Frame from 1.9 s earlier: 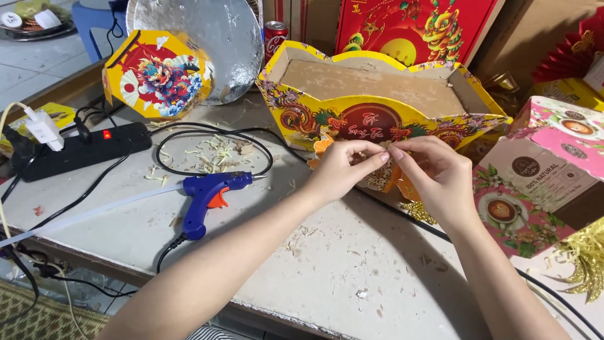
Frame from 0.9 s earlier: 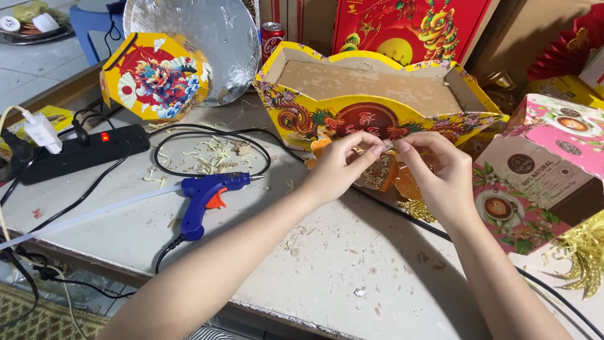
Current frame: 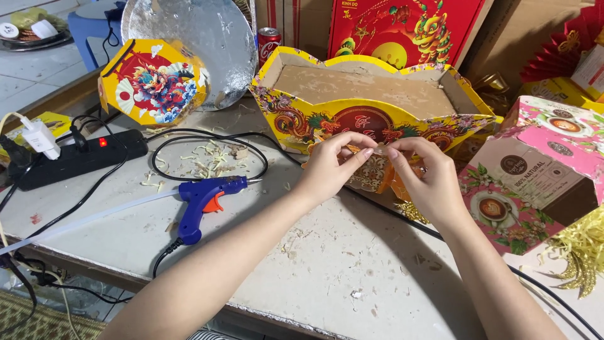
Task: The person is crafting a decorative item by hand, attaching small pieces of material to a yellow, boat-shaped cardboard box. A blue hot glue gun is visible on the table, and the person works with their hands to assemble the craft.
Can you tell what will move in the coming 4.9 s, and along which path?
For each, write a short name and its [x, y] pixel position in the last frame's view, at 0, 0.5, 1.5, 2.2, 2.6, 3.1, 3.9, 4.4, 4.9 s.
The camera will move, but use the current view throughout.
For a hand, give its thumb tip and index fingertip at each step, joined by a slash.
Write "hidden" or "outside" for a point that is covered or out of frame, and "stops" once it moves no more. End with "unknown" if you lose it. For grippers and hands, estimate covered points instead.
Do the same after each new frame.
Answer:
left hand: [370, 150]/[375, 144] [374, 149]/[381, 142] [378, 152]/[378, 146] [374, 149]/[372, 145] [374, 148]/[372, 145] [362, 135]/[361, 133] [375, 149]/[376, 146] stops
right hand: [392, 153]/[388, 149] [381, 160]/[382, 152] [387, 155]/[385, 153] stops

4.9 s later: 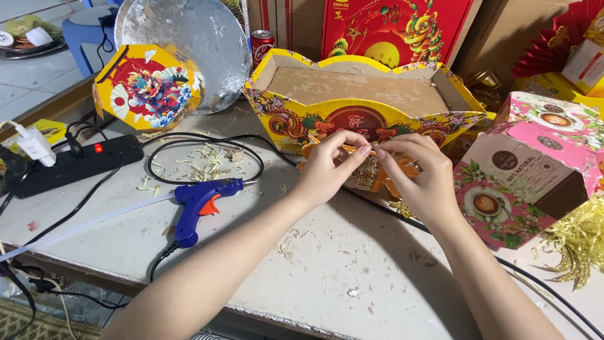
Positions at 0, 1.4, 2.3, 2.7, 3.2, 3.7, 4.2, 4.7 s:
orange and gold candy-shaped box: [361, 173] [360, 173] [362, 172] [356, 172] [352, 165] stops
left hand: [368, 149]/[369, 145] [363, 158]/[365, 152] [363, 150]/[365, 140] [352, 189]/[357, 146] [341, 175]/[355, 148] [349, 175]/[356, 151] stops
right hand: [381, 153]/[378, 147] [373, 152]/[376, 152] [380, 160]/[377, 152] [376, 164]/[373, 160] [368, 170]/[362, 163] [369, 177]/[365, 167] [375, 172]/[370, 161] [383, 175]/[368, 159]

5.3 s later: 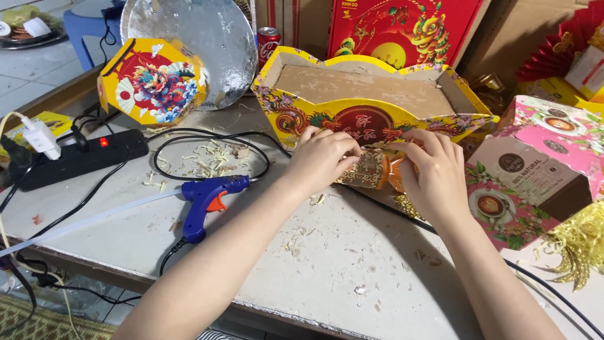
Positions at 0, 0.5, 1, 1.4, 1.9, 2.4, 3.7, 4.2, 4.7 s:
left hand: [354, 160]/[357, 156] [357, 164]/[358, 155] [358, 167]/[357, 159] [373, 175]/[380, 171] [386, 180]/[390, 173] [391, 185]/[397, 187] [370, 199]/[370, 191] [370, 151]/[370, 148] [372, 154]/[377, 141]
right hand: [410, 159]/[391, 147] [394, 173]/[377, 165] [385, 174]/[376, 154] [381, 161]/[373, 147] [354, 178]/[350, 158] [366, 174]/[360, 167] [419, 160]/[398, 153] [385, 159]/[379, 151] [386, 157]/[381, 151]

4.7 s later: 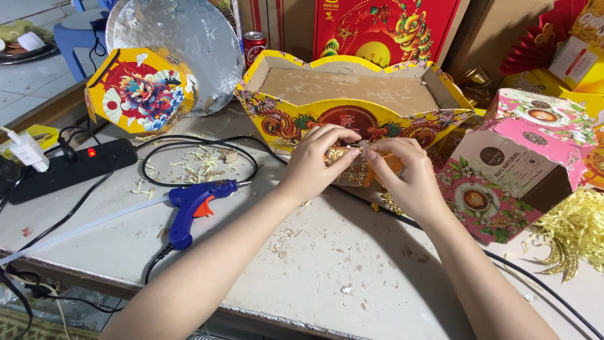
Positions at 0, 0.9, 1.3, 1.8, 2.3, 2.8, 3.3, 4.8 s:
left hand: [356, 152]/[360, 139] [352, 153]/[351, 149] [351, 152]/[351, 150] [356, 158]/[359, 143] [353, 155]/[353, 153] [345, 157]/[345, 155] [341, 158]/[343, 155] [340, 157]/[338, 154]
right hand: [370, 155]/[366, 149] [365, 160]/[365, 151] [362, 157]/[364, 149] [367, 156]/[365, 151] [366, 158]/[362, 153] [368, 162]/[363, 153] [363, 171]/[359, 158] [360, 175]/[355, 162]

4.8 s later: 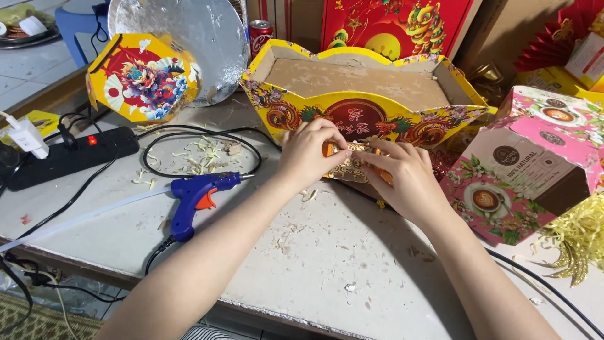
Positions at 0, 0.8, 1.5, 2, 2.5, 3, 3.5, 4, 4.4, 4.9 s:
orange and gold candy-shaped box: [351, 162] [353, 163] [357, 161] [359, 161] [354, 165] [351, 163] [349, 160] [348, 161] [352, 157] [363, 153]
left hand: [347, 153]/[344, 150] [344, 158]/[346, 159] [354, 165]/[353, 162] [353, 165]/[354, 160] [349, 163]/[352, 144] [338, 185]/[351, 143] [334, 176]/[345, 133] [334, 183]/[342, 138] [333, 178]/[343, 138] [344, 174]/[357, 134]
right hand: [367, 172]/[361, 158] [364, 174]/[362, 160] [365, 175]/[364, 162] [369, 175]/[366, 163] [371, 174]/[367, 158] [369, 175]/[365, 158] [354, 177]/[353, 153] [351, 177]/[348, 151] [361, 173]/[368, 133] [374, 182]/[387, 135]

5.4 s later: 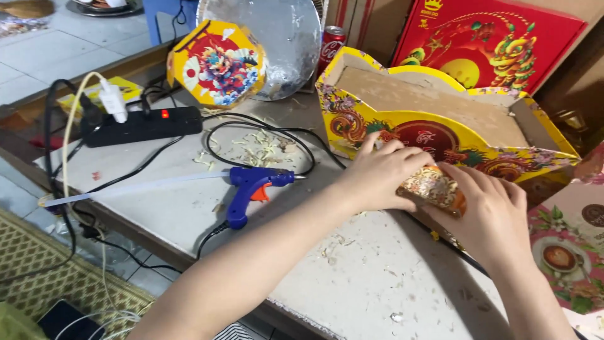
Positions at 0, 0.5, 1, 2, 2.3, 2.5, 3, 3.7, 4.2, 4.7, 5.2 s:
orange and gold candy-shaped box: [430, 185] [432, 185] [434, 187] [412, 185] [407, 184] [410, 179] [411, 179] [415, 181] [412, 182] [413, 175] [410, 180]
large pink hexagonal coffee box: [572, 247] [572, 247] [572, 247] [572, 247] [565, 232] [557, 226] outside outside outside stops
left hand: [411, 202]/[430, 159] [429, 185]/[431, 168] [423, 187]/[430, 172] [410, 193]/[416, 166] [406, 190]/[413, 164] [414, 189]/[417, 161] [417, 182]/[418, 164] [421, 181]/[419, 169] [413, 175]/[415, 170] [402, 177]/[403, 170] [400, 179]/[400, 174]
right hand: [425, 211]/[446, 164] [429, 209]/[448, 165] [432, 214]/[445, 164] [552, 165]/outside outside [601, 229]/outside outside outside [561, 176]/[580, 165] [429, 184]/[427, 182] [423, 184]/[425, 179]

